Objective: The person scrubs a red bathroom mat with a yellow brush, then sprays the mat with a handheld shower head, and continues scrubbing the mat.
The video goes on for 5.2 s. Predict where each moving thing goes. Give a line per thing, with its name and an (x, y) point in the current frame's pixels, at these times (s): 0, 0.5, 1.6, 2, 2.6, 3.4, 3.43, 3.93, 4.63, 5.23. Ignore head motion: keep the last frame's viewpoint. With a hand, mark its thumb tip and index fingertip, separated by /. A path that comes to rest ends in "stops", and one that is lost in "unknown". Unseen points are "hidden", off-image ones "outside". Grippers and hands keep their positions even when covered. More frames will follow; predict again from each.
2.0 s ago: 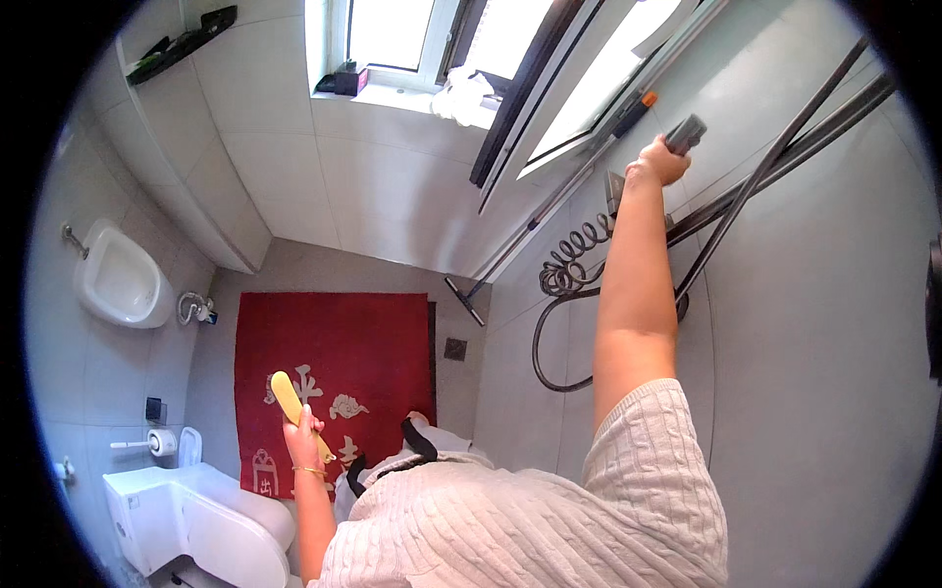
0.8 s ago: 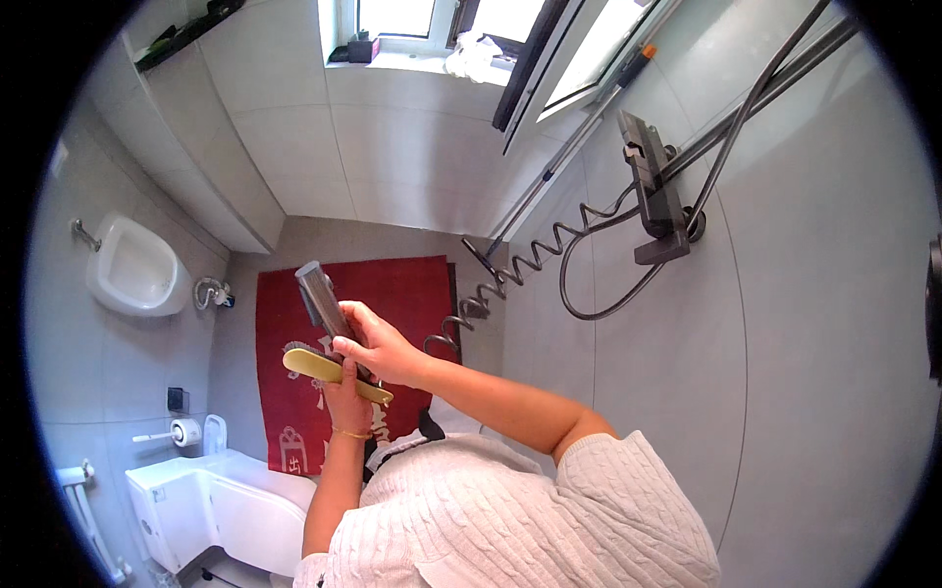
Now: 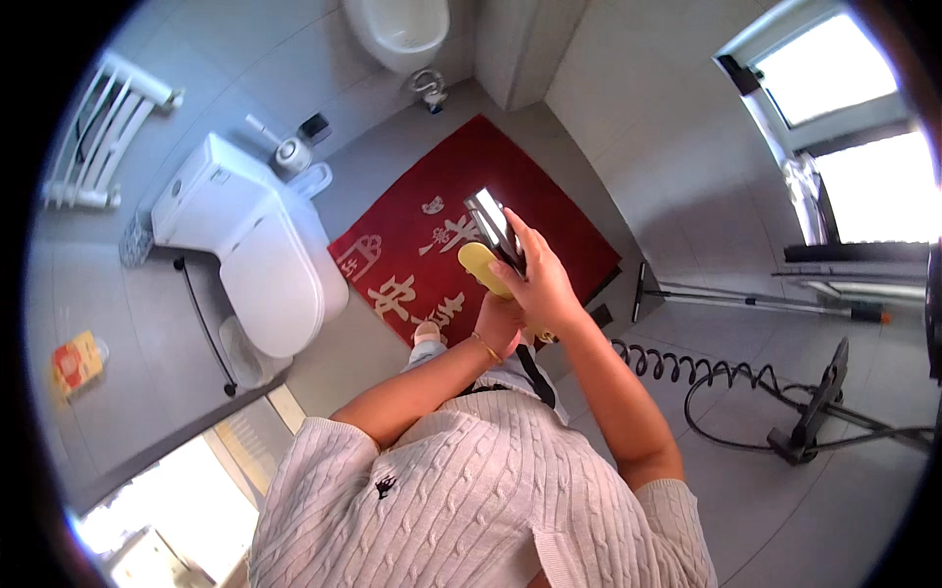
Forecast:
yellow scrub brush: (496, 281) (488, 296) (345, 314) (309, 332) (301, 341) (313, 340) (314, 340) (322, 338) stops
handheld shower sprayer with coiled hose: (502, 240) (495, 258) (403, 269) (410, 262) (363, 309) (428, 272) (433, 270) (506, 235) (401, 323) (451, 295)
left hand: (534, 300)/(532, 273) (507, 294)/(515, 285) (348, 290)/(351, 280) (306, 311)/(316, 305) (298, 321)/(308, 315) unknown
right hand: (496, 266)/(512, 214) (488, 266)/(493, 249) (396, 276)/(419, 269) (402, 272)/(417, 274) (361, 315)/(377, 317) (424, 280)/(437, 282) (429, 278)/(442, 279) (503, 241)/(507, 255) (401, 333)/(411, 329) (450, 304)/(457, 301)

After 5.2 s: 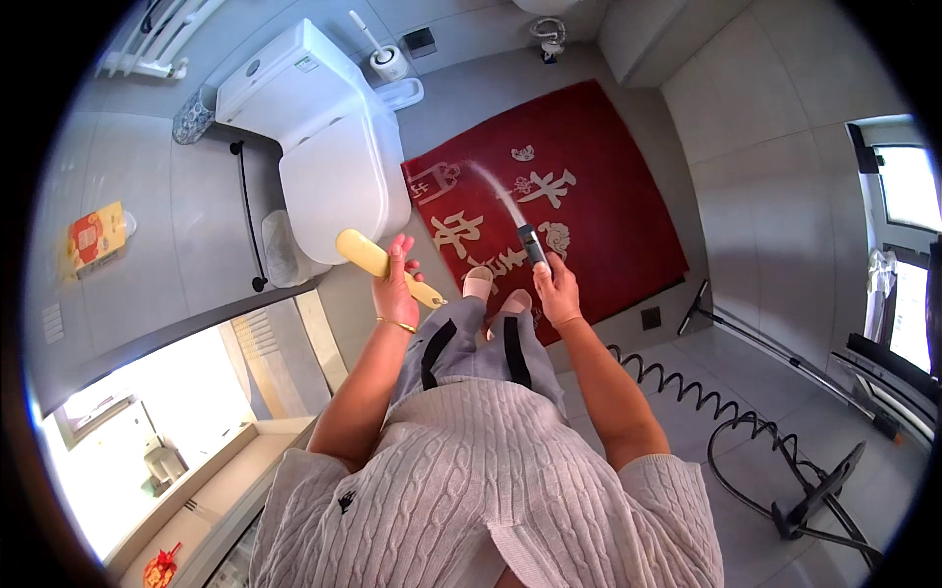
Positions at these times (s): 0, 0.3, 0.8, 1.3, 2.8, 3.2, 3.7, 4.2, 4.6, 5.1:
yellow scrub brush: (389, 266) (395, 260) (403, 253) (386, 266) (378, 273) (377, 274) (368, 265) (333, 215) (301, 239) (286, 263)
handheld shower sprayer with coiled hose: (536, 254) (596, 246) (648, 252) (513, 281) (629, 270) (596, 275) (554, 287) (463, 298) (362, 330) (348, 341)
left hand: (393, 245)/(402, 237) (400, 237)/(409, 230) (410, 231)/(418, 225) (391, 244)/(400, 237) (380, 250)/(390, 240) (379, 251)/(388, 240) (372, 241)/(381, 230) (341, 200)/(358, 194) (307, 226)/(323, 225) (292, 252)/(307, 248)
right hand: (533, 264)/(538, 262) (598, 250)/(588, 262) (647, 257)/(638, 269) (515, 289)/(514, 294) (626, 277)/(624, 283) (593, 285)/(598, 288) (551, 295)/(562, 296) (454, 307)/(476, 308) (351, 336)/(372, 334) (338, 348)/(358, 344)

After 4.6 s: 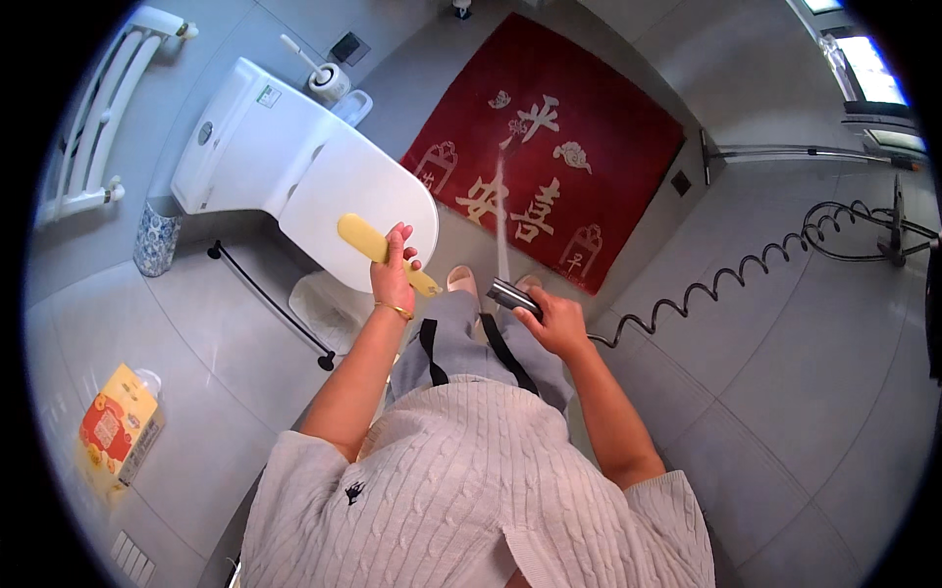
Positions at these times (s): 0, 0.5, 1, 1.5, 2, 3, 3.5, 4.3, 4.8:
yellow scrub brush: (387, 253) (381, 292) (401, 294) (403, 291) (412, 291) (414, 291) (415, 290) (409, 295) (408, 296)
handheld shower sprayer with coiled hose: (520, 301) (503, 327) (540, 338) (522, 334) (573, 345) (555, 323) (542, 324) (571, 319) (586, 313)
left hand: (392, 231)/(403, 226) (385, 272)/(394, 262) (407, 271)/(415, 261) (410, 270)/(416, 259) (421, 270)/(427, 261) (423, 269)/(427, 259) (424, 269)/(429, 259) (418, 274)/(423, 263) (415, 274)/(421, 264)
right hand: (515, 312)/(529, 300) (501, 338)/(512, 325) (538, 349)/(545, 337) (521, 344)/(526, 333) (571, 350)/(579, 350) (552, 331)/(561, 326) (540, 334)/(550, 322) (567, 329)/(581, 323) (581, 323)/(593, 319)

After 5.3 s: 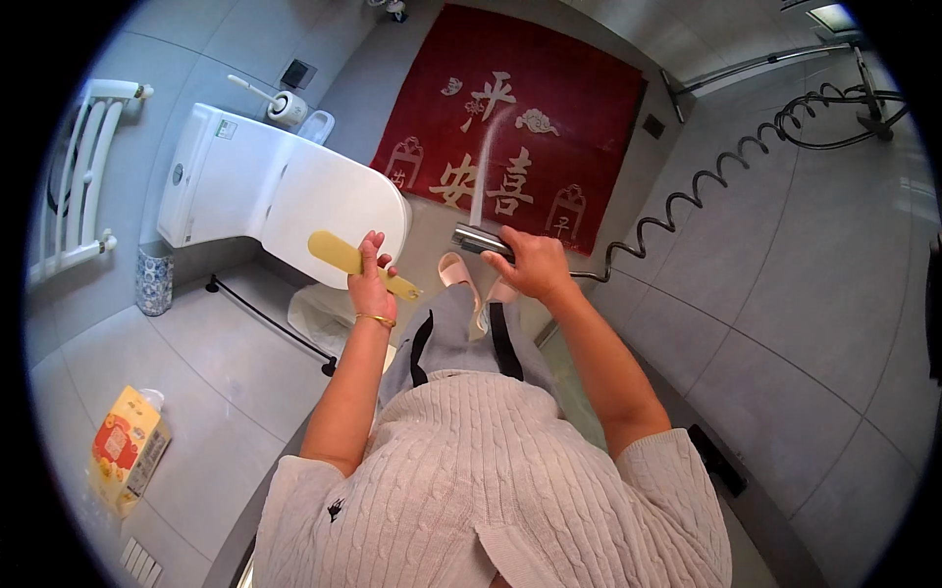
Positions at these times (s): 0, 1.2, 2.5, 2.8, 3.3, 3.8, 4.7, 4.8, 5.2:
yellow scrub brush: (362, 265) (361, 265) (353, 262) (351, 260) (342, 245) (335, 236) (359, 246) (368, 243) (394, 226)
handheld shower sprayer with coiled hose: (489, 244) (601, 220) (511, 181) (570, 172) (555, 160) (504, 137) (510, 217) (561, 217) (641, 207)
left hand: (365, 240)/(373, 233) (362, 242)/(372, 235) (353, 237)/(362, 231) (353, 237)/(362, 230) (342, 222)/(354, 216) (335, 213)/(348, 207) (357, 222)/(366, 215) (368, 219)/(375, 212) (398, 201)/(405, 195)
right hand: (488, 256)/(511, 247) (592, 226)/(611, 229) (506, 192)/(526, 182) (562, 184)/(581, 182) (547, 169)/(568, 168) (499, 147)/(525, 144) (510, 228)/(527, 218) (555, 227)/(572, 218) (639, 204)/(649, 187)

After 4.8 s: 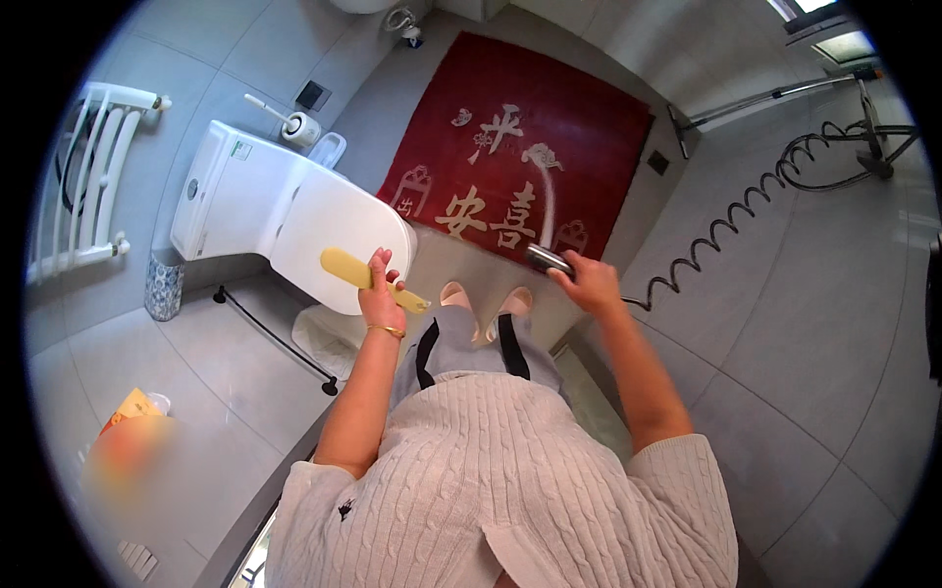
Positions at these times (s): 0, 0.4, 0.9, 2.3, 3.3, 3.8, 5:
yellow scrub brush: (372, 279) (398, 266) (422, 233) (728, 80) (724, 68) (615, 16) (463, 159)
handheld shower sprayer with coiled hose: (555, 263) (632, 256) (757, 246) hidden (902, 157) hidden hidden
left hand: (373, 258)/(381, 250) (402, 244)/(409, 236) (435, 209)/(439, 206) (747, 96)/(744, 94) (739, 74)/(731, 75) (625, 4)/(627, 13) (484, 187)/(482, 196)
right hand: (548, 274)/(566, 264) (631, 253)/(641, 237) (741, 217)/(748, 221) unknown

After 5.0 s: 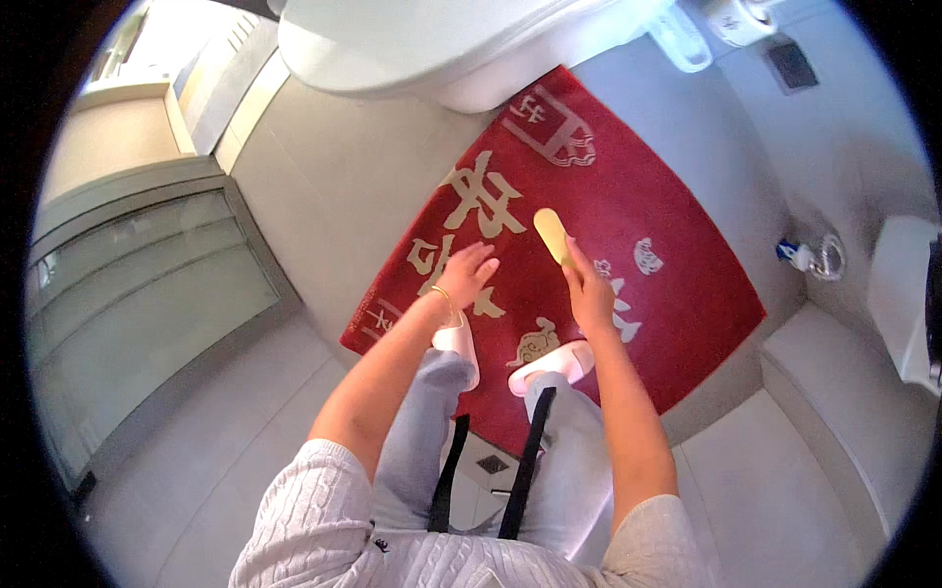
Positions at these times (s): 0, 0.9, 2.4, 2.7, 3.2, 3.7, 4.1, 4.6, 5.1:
yellow scrub brush: (559, 247) (535, 126) (518, 222) (658, 154) (653, 139) (675, 192) (620, 213) (684, 230) (716, 258)
left hand: (495, 264)/(488, 249) (468, 240)/(457, 196) (458, 241)/(450, 192) (460, 240)/(455, 189) (465, 240)/(461, 190) (461, 242)/(460, 188) (490, 250)/(526, 200) (586, 248)/(597, 186) (573, 247)/(590, 186)
right hand: (563, 270)/(565, 239) (532, 147)/(535, 146) (546, 233)/(533, 226) (633, 175)/(633, 174) (626, 159)/(628, 160) (663, 208)/(664, 206) (636, 239)/(636, 236) (673, 250)/(671, 247) (699, 273)/(697, 271)

